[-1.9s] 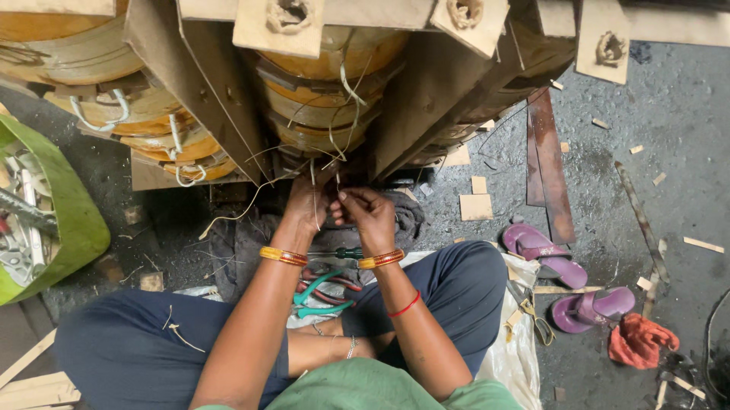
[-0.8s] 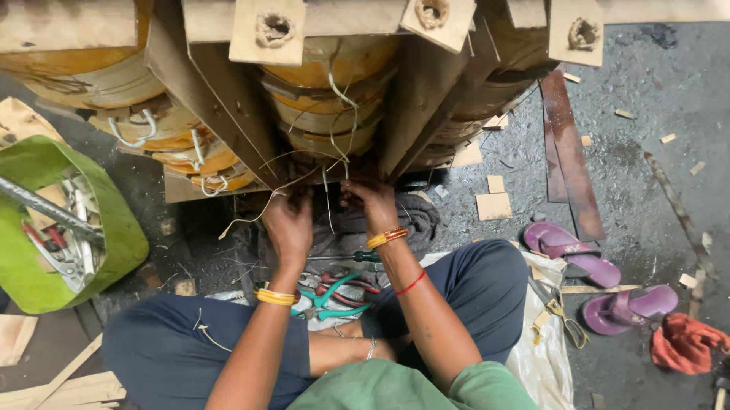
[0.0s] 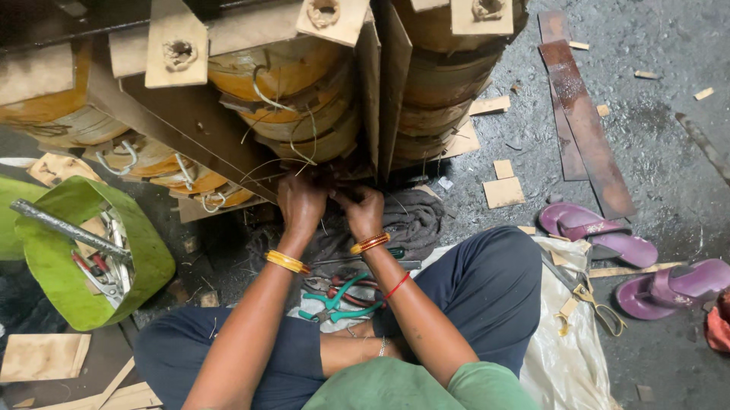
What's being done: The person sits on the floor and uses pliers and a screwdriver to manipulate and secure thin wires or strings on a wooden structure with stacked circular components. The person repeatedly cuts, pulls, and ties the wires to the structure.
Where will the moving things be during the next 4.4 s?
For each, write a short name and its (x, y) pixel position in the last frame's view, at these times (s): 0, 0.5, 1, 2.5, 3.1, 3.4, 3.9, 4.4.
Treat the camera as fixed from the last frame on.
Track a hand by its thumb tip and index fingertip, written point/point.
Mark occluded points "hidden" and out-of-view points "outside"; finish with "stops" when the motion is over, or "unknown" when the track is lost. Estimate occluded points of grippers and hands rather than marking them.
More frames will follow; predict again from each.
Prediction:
left hand: (326, 179)/(320, 176) (315, 205)/(319, 193) (317, 196)/(317, 189) (314, 190)/(321, 185) stops
right hand: (334, 192)/(336, 185) (335, 195)/(334, 188) (332, 202)/(331, 190) (332, 190)/(324, 195) (334, 192)/(337, 187) (332, 192)/(336, 187) (332, 193)/(324, 190) (329, 200)/(333, 193)

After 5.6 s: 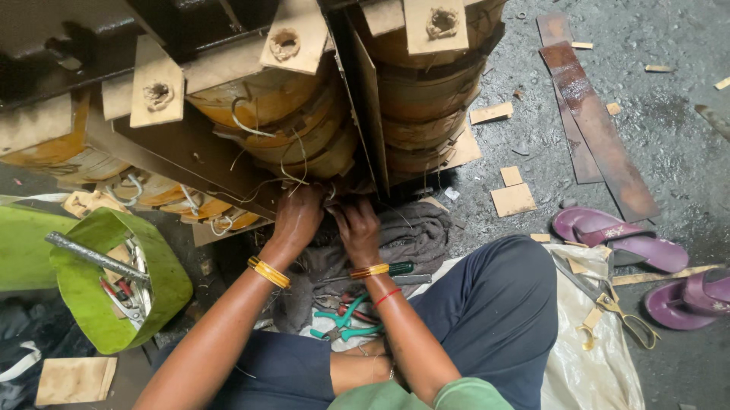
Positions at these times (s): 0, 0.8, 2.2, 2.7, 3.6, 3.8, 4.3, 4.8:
short thin wire with white sleeve: (331, 195) (330, 195) (331, 191) (332, 191) (334, 190) (333, 192) (332, 183) (342, 185)
right hand: (337, 211)/(340, 205) (336, 209)/(333, 202) (333, 210)/(333, 203) (336, 203)/(335, 200) (349, 208)/(354, 203) (339, 208)/(343, 203) (346, 204)/(349, 192) (345, 213)/(341, 219)

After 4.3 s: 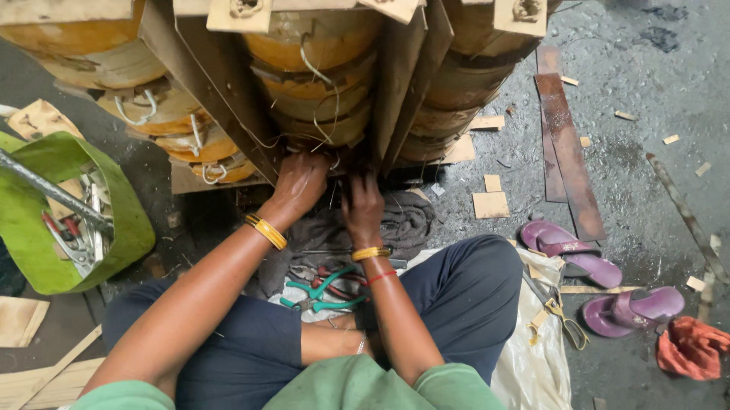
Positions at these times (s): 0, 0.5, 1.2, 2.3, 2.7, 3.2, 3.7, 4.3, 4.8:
teal-handled cutting pliers: (321, 292) (321, 292) (339, 230) (323, 207) (340, 243) (348, 241) (362, 233) stops
dark metal knife: (394, 269) (394, 269) (394, 269) hidden hidden hidden hidden hidden (333, 192)
long thin wire with white sleeve: (319, 105) (319, 105) (319, 105) (319, 105) (319, 105) (319, 105) (307, 132) (294, 163) (307, 157)
thin paper-wrapped wire: (274, 141) (274, 141) (274, 141) (274, 141) (274, 141) (274, 141) (294, 175) (268, 206) (274, 207)
left hand: (320, 178)/(327, 165) (330, 180)/(334, 174) (324, 179)/(329, 173) (324, 180)/(328, 176) (326, 180)/(329, 178) (320, 179)/(321, 168) (279, 177)/(280, 161) (263, 218)/(270, 203) (293, 221)/(301, 218)
right hand: (346, 187)/(352, 175) (341, 196)/(335, 202) (332, 238)/(333, 235) (324, 207)/(322, 211) (346, 244)/(345, 248) (371, 250)/(377, 238) (376, 256)/(375, 254) (371, 265)/(366, 257) (354, 205)/(354, 192)

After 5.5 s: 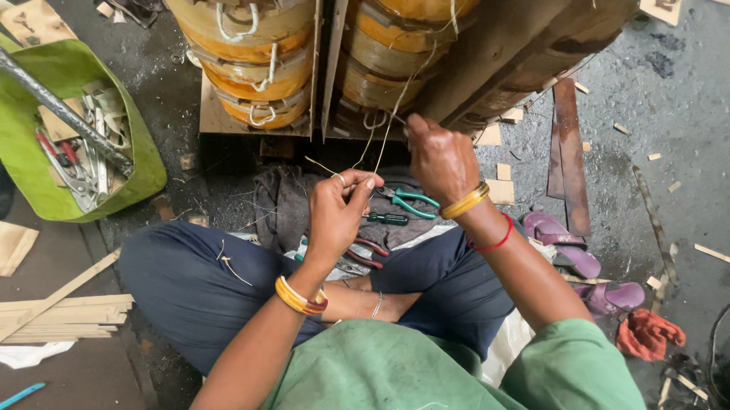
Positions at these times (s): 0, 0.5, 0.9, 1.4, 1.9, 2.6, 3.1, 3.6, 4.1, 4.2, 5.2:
dark metal knife: (398, 118) (382, 156) (390, 166) (358, 205) (397, 256) (387, 175) (357, 168) (366, 150) (361, 173) (362, 177) (399, 215)
thin paper-wrapped wire: (358, 162) (363, 163) (374, 162) (374, 162) (374, 162) (356, 158) (354, 173) (360, 174) stops
left hand: (371, 183)/(378, 185) (365, 193)/(372, 199) (364, 203)/(370, 209) (355, 214)/(360, 217) (398, 163)/(407, 180) (328, 190)/(334, 165) (345, 204)/(355, 208) (348, 213)/(359, 217) (352, 220)/(362, 229) (352, 221)/(363, 229) (338, 202)/(351, 202)
right hand: (413, 135)/(417, 136) (410, 168)/(407, 164) (413, 182)/(410, 178) (401, 220)/(400, 210) (422, 258)/(414, 245) (398, 190)/(395, 194) (384, 179)/(381, 170) (389, 181)/(384, 174) (389, 196)/(389, 190) (387, 195)/(389, 191) (405, 225)/(412, 230)

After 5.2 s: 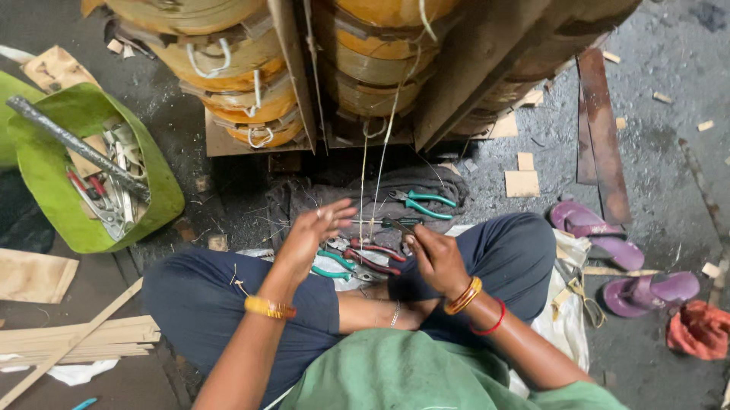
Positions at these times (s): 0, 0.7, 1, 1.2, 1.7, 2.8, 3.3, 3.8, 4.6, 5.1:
dark metal knife: (401, 228) (384, 182) (408, 150) (411, 147) (384, 221) (371, 163) (366, 174) (378, 213) (408, 157) (406, 133)
long thin wire with white sleeve: (388, 134) (388, 134) (388, 134) (388, 134) (388, 134) (388, 134) (388, 134) (388, 134) (387, 108) (393, 93)
thin paper-wrapped wire: (363, 188) (365, 169) (373, 141) (372, 141) (370, 165) (356, 151) (359, 149) (363, 168) (405, 186) (405, 186)
left hand: (338, 220)/(353, 216) (347, 175)/(354, 171) (366, 137)/(380, 136) (374, 147)/(388, 148) (369, 145)/(376, 145) (360, 166)/(369, 151) (355, 175)/(362, 165) (354, 221)/(361, 218) (390, 111)/(394, 115) (386, 98)/(387, 104)
right hand: (409, 238)/(416, 242) (365, 188)/(359, 192) (381, 165)/(380, 170) (386, 162)/(386, 167) (369, 202)/(372, 205) (388, 167)/(390, 165) (390, 182)/(386, 176) (394, 200)/(401, 204) (380, 170)/(376, 169) (408, 150)/(407, 145)

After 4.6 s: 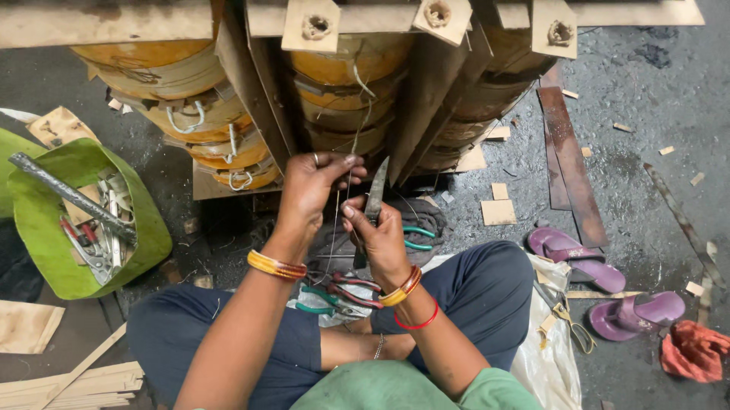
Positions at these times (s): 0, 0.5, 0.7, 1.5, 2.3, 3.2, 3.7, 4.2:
dark metal knife: (374, 197) (371, 175) (382, 163) (358, 193) (405, 276) (405, 276) hidden hidden
long thin wire with white sleeve: (352, 154) (357, 140) (358, 149) (360, 169) (342, 194) (388, 138) stops
thin paper-wrapped wire: (335, 222) (335, 222) (335, 222) hidden hidden (337, 216) (364, 194) (343, 182)
left hand: (355, 156)/(360, 159) (351, 144)/(352, 150) (348, 160)/(354, 156) (348, 192)/(358, 184) (340, 302)/(348, 305) (332, 215)/(342, 196) (364, 194)/(363, 187) (356, 157)/(353, 160)
right hand: (348, 209)/(346, 209) (374, 190)/(373, 185) (394, 176)/(392, 166) (383, 208)/(384, 204) (383, 149)/(387, 135) (368, 181)/(361, 174) (372, 203)/(368, 202) (361, 187)/(356, 180)

